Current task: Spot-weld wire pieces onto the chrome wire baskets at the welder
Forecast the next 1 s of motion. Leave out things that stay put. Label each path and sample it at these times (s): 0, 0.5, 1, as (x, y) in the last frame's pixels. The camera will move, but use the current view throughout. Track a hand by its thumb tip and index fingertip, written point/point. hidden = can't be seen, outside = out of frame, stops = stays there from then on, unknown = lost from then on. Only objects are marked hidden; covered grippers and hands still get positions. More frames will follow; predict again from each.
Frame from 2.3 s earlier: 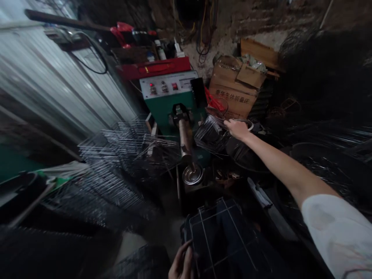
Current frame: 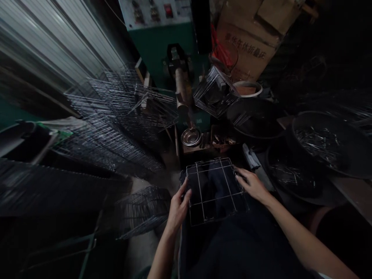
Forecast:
rectangular wire frame: (216, 192) (217, 197) (193, 178)
left hand: (191, 189)/(189, 178) (158, 200)/(153, 184) (162, 181)/(159, 165)
right hand: (237, 176)/(231, 167) (243, 171)/(238, 162) (237, 162)/(234, 143)

